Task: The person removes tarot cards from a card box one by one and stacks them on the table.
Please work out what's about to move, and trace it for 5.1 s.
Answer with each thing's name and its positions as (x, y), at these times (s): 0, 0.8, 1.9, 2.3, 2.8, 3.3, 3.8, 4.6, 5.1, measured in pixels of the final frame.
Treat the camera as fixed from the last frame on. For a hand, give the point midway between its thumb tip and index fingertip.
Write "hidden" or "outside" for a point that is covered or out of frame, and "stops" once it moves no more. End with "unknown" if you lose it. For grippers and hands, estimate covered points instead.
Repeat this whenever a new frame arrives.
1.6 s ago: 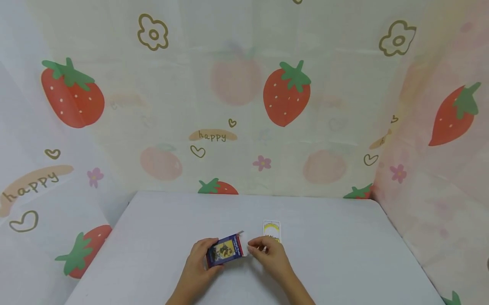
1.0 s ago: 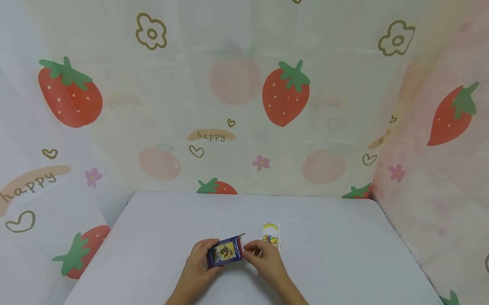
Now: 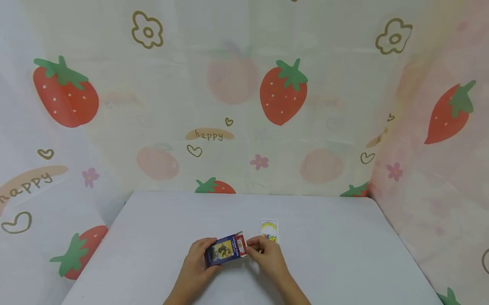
red Emperor tarot card: (241, 245) (242, 241) (251, 236) (256, 234) (263, 229) (268, 228) (266, 228) (268, 230) (269, 233)
right hand: (243, 240) (252, 232) (262, 225) (266, 220) (271, 213) (272, 209) (266, 208) (267, 212) (268, 213)

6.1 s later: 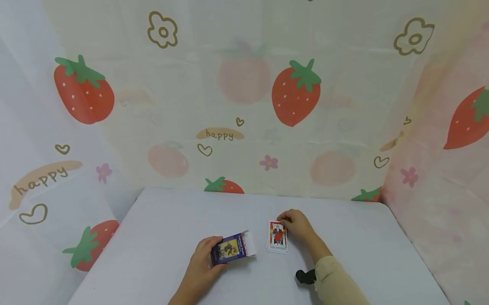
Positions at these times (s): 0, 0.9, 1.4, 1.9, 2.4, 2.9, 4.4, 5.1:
right hand: (275, 216) (274, 214) (269, 218) (266, 225) (261, 232) (254, 239) (247, 247) (248, 247)

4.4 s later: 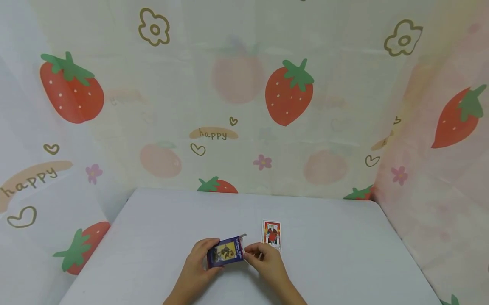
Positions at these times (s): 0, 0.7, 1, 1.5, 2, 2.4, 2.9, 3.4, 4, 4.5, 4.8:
white tarot card with red-robed figure: hidden hidden (244, 247) (244, 246) (245, 243) (245, 242) (246, 240) (249, 238) (253, 236) (255, 233) (259, 230)
right hand: (241, 246) (242, 246) (243, 246) (246, 243) (249, 240) (251, 237) (254, 232) (260, 228) (266, 225) (268, 221) (272, 217)

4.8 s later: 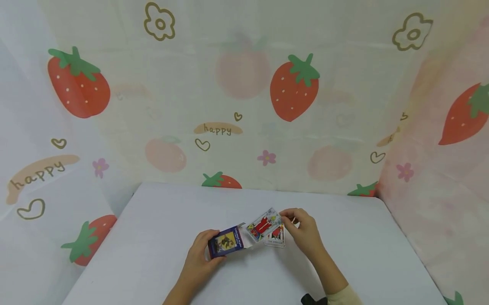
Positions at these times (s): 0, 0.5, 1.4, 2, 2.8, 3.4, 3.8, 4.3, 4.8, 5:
white tarot card with red-robed figure: (263, 225) (269, 221) (271, 218) (273, 225) (275, 229) stops
right hand: (276, 212) (279, 205) (276, 199) (276, 204) (275, 209) stops

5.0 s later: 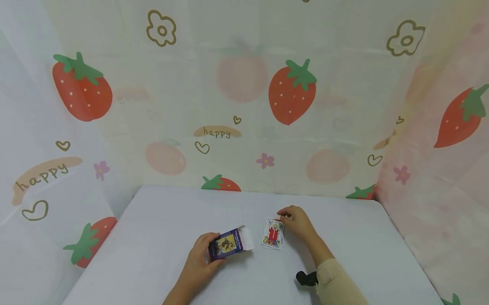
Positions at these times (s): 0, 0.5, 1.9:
right hand: (274, 212) (277, 213) (289, 228)

